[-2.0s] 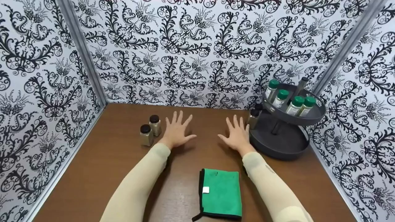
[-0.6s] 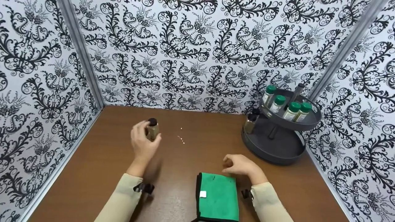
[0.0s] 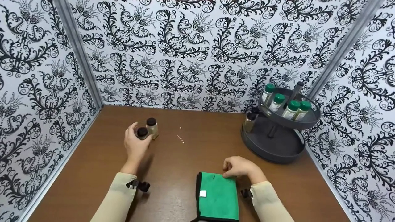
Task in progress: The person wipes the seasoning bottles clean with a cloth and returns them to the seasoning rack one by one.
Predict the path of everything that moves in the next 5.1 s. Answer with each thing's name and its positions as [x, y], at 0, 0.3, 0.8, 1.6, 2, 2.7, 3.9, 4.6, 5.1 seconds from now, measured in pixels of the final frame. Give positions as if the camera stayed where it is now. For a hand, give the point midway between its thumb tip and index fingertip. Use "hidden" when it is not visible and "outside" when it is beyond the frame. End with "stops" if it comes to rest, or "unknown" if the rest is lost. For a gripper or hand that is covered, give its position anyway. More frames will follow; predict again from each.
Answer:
black-capped seasoning bottle: [143, 136] [142, 136] [143, 136] [143, 136] [142, 136] [147, 135] [189, 130] [196, 138] [198, 141]
green cleaning cloth: [218, 197] [218, 197] [218, 196] [218, 189] [217, 188] [217, 176] [219, 143] [214, 148] [212, 148]
left hand: [145, 131] [143, 134] [145, 138] [145, 139] [145, 139] [150, 137] [191, 134] [197, 141] [200, 145]
right hand: [225, 175] [226, 180] [229, 183] [223, 171] [222, 169] [225, 158] [232, 136] [224, 135] [221, 136]

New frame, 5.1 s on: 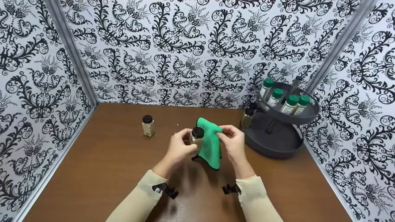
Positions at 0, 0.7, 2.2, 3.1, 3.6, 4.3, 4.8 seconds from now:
green cleaning cloth: [210, 144] [209, 147] [205, 152] stops
right hand: [219, 133] [213, 135] [208, 141] stops

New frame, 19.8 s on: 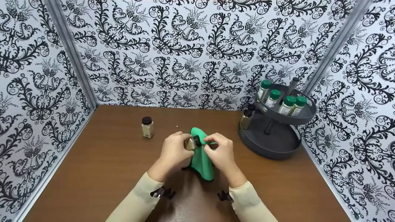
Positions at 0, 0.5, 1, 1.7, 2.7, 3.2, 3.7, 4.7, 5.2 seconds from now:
green cleaning cloth: [200, 156] [198, 161] [203, 149] [206, 141] [198, 162] [201, 154] [206, 139] [205, 140] [206, 135]
right hand: [206, 144] [206, 145] [210, 141] [212, 141] [209, 144] [209, 140] [214, 141] [210, 144] [211, 140]

